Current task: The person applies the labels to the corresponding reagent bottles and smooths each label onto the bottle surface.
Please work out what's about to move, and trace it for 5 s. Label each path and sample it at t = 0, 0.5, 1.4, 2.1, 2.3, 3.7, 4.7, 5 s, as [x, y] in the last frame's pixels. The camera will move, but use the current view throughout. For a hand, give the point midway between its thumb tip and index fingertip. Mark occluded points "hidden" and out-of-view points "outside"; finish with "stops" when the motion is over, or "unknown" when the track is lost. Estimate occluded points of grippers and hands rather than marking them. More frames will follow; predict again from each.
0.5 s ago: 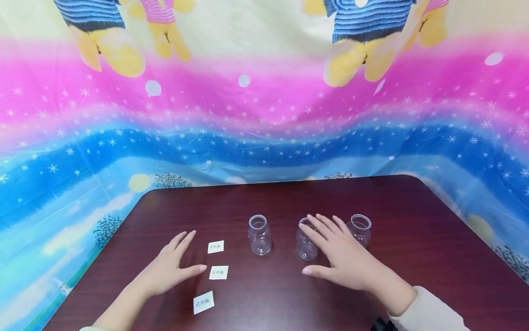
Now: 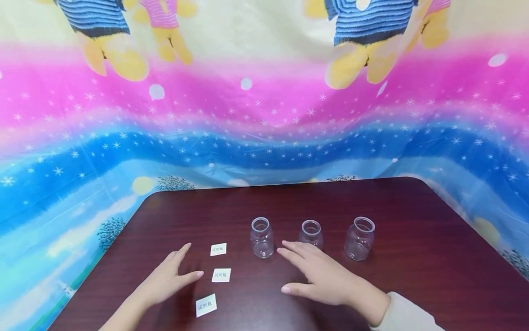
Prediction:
white printed label: [206, 304] [206, 304] [206, 304] [206, 304] [206, 304] [207, 308] [216, 290] [224, 282]
left hand: [197, 258] [195, 271] [198, 288] [199, 298] [200, 301] [204, 309] [211, 288] [218, 278]
right hand: [284, 269] [264, 280] [237, 290] [223, 296] [222, 295] [216, 308] [223, 284] [231, 274]

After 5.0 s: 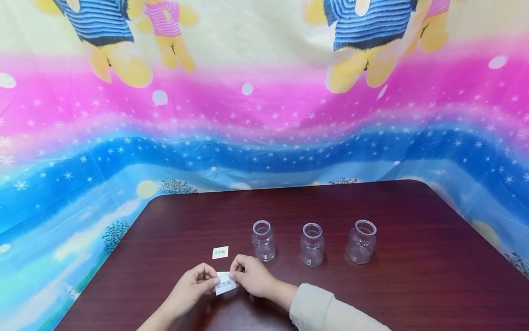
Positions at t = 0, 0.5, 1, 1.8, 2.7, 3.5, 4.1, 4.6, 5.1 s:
white printed label: [226, 284] [235, 279] [243, 278] [250, 281] [256, 274] stops
left hand: [220, 281] [228, 276] [235, 276] [242, 281] [251, 274] [255, 274] [254, 273] [250, 270] [247, 271]
right hand: [233, 276] [242, 271] [251, 270] [257, 273] [262, 270] [256, 277] [260, 274] stops

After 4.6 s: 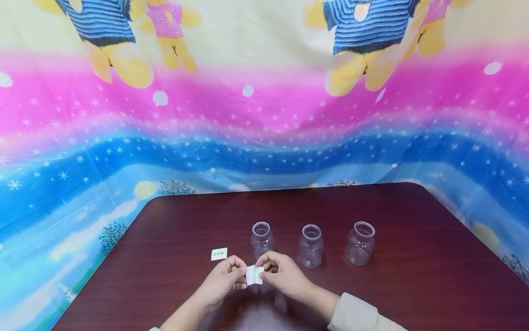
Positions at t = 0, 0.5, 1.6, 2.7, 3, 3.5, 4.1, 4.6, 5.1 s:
white label backing paper: [250, 275] [248, 275] [249, 277] [253, 284] [255, 292] [254, 295] [254, 305] stops
left hand: [249, 271] [247, 271] [249, 275] [251, 281] [253, 288] [253, 292] [252, 279] [256, 275] [258, 272]
right hand: [260, 273] [259, 275] [267, 274] [269, 274] [270, 274] [269, 273] [268, 272] [267, 272] [269, 267]

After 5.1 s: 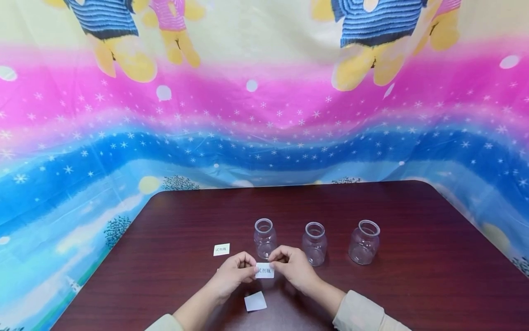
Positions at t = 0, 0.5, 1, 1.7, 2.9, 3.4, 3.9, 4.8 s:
white printed label: [264, 270] [266, 268] [265, 264] [266, 255] stops
left hand: [260, 270] [261, 268] [260, 264] [263, 257] [262, 251] [261, 252] [262, 252] [260, 242]
right hand: [272, 264] [274, 262] [277, 262] [276, 255] [276, 250] [276, 251] [276, 249] [274, 241]

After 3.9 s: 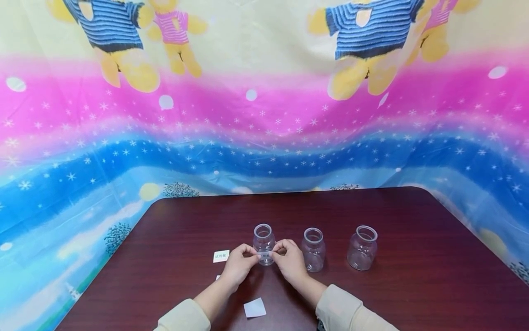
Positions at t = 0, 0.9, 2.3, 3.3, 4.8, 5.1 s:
left hand: [261, 256] [260, 247] [257, 250] [250, 253] [223, 269] [220, 275]
right hand: [275, 254] [273, 246] [270, 247] [275, 256] [247, 275] [240, 279]

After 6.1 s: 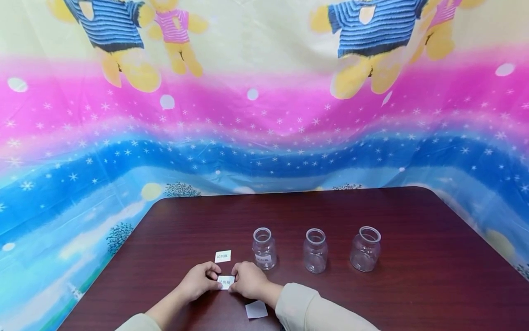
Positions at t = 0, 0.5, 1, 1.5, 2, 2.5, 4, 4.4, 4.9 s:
white printed label: [226, 282] [226, 283] [226, 285] [225, 283] [230, 283] [236, 278] [258, 282] [266, 284] [274, 287]
left hand: [223, 282] [224, 283] [227, 285] [227, 286] [230, 282] [236, 277] [253, 281] [259, 283] [267, 286]
right hand: [233, 286] [235, 286] [235, 289] [236, 285] [239, 282] [245, 276] [266, 278] [272, 281] [280, 283]

